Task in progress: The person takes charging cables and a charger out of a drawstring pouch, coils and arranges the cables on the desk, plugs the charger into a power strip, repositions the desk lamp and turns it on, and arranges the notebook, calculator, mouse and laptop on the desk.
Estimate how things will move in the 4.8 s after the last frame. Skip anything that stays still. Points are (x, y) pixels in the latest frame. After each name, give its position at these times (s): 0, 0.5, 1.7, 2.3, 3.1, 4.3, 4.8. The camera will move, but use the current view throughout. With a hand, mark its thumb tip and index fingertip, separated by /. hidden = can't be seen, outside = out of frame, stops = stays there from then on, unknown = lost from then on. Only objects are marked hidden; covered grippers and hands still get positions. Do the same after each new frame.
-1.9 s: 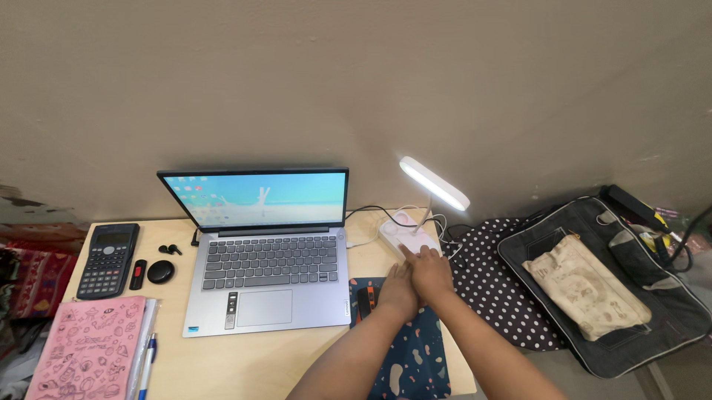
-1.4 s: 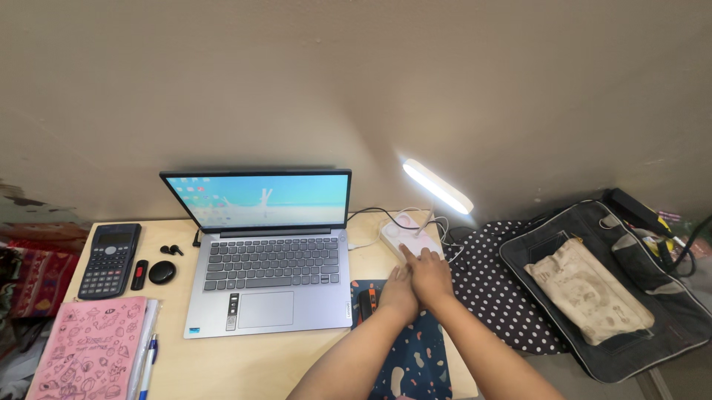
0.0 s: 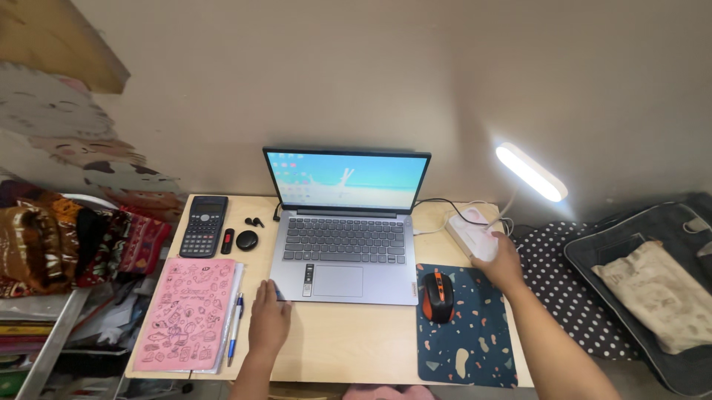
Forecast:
pink notebook: (188, 314) (188, 314) (188, 314) (188, 314) (188, 314) (204, 318) (219, 315)
left hand: (289, 302)/(270, 280) (419, 265)/(421, 252) (431, 291)/(422, 300) (423, 332)/(420, 334) (405, 311)/(401, 316) (192, 301)/(183, 290) (200, 260)/(177, 246)
right hand: (474, 259)/(494, 234) (474, 263)/(495, 238) (508, 292)/(520, 282) (507, 305)/(510, 302) (484, 279)/(488, 271) (240, 335)/(249, 301) (245, 282)/(252, 256)

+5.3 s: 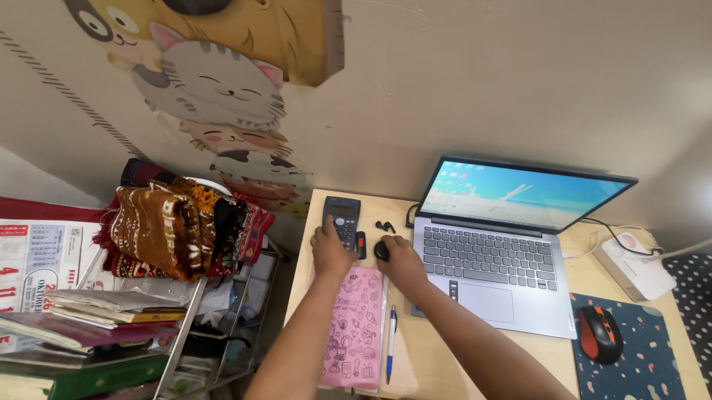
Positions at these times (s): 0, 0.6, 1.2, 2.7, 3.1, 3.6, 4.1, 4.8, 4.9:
left hand: (356, 257)/(327, 217) (365, 245)/(361, 230) (366, 250)/(366, 232) (383, 232)/(387, 229) (381, 228)/(386, 227) (377, 218)/(373, 204) (410, 313)/(412, 303) (411, 313)/(398, 295) (412, 310)/(396, 295)
right hand: (379, 260)/(383, 239) (385, 228)/(383, 217) (381, 233)/(380, 223) (398, 227)/(397, 225) (396, 228)/(397, 224) (476, 244)/(482, 236) (573, 320)/(573, 312) (554, 325)/(559, 310) (542, 320)/(553, 301)

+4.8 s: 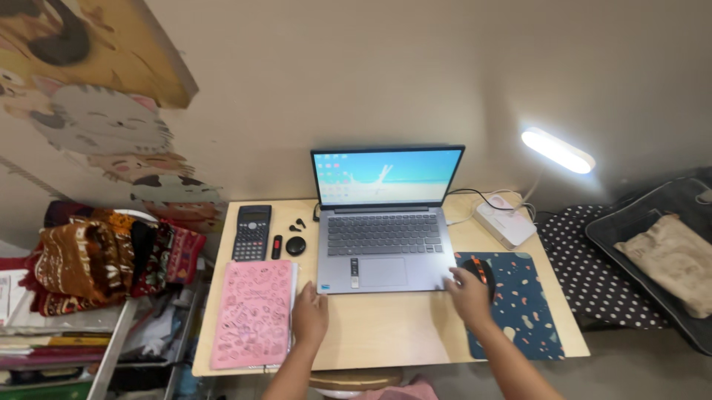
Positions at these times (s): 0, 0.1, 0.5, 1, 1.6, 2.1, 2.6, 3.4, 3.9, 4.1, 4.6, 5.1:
silver laptop: (384, 227) (384, 228) (387, 228) (388, 229) (386, 231) (387, 232) (390, 232) (389, 232) (389, 242) stops
left hand: (323, 293)/(311, 280) (328, 292)/(315, 282) (334, 286)/(319, 276) (333, 289)/(319, 282) (331, 292)/(317, 283) (334, 295)/(323, 284) (336, 294)/(322, 282) (337, 291)/(321, 281) (335, 304)/(320, 294) (335, 306)/(320, 294) stops
right hand: (446, 280)/(452, 267) (440, 279)/(449, 261) (438, 276)/(452, 255) (436, 277)/(448, 254) (432, 280)/(450, 256) (389, 188)/(398, 153) (391, 187)/(395, 145) (435, 275)/(455, 257) (442, 279)/(459, 265) (440, 284)/(456, 269) (394, 197)/(408, 166) (385, 185)/(399, 147)

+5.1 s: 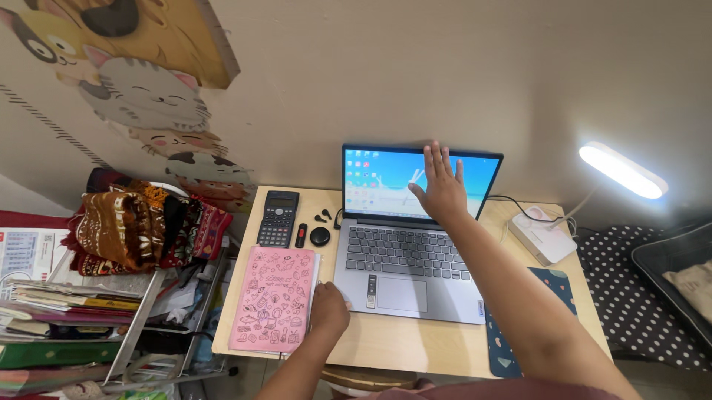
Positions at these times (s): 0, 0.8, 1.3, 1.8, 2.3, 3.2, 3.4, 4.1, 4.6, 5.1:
left hand: (347, 305)/(332, 291) (345, 304)/(331, 290) (341, 305)/(328, 282) (343, 307)/(331, 279) (340, 320)/(331, 292) (314, 352)/(308, 330) (310, 373)/(304, 349) (309, 383)/(302, 361) (319, 379)/(312, 359) (313, 376)/(304, 355)
right hand: (410, 185)/(429, 147) (413, 185)/(432, 148) (454, 284)/(474, 257) (557, 320)/(571, 303) (551, 319)/(565, 301) (470, 333)/(476, 317) (440, 356)/(441, 342) (471, 360)/(465, 352) (488, 369)/(483, 362) (482, 369)/(477, 362)

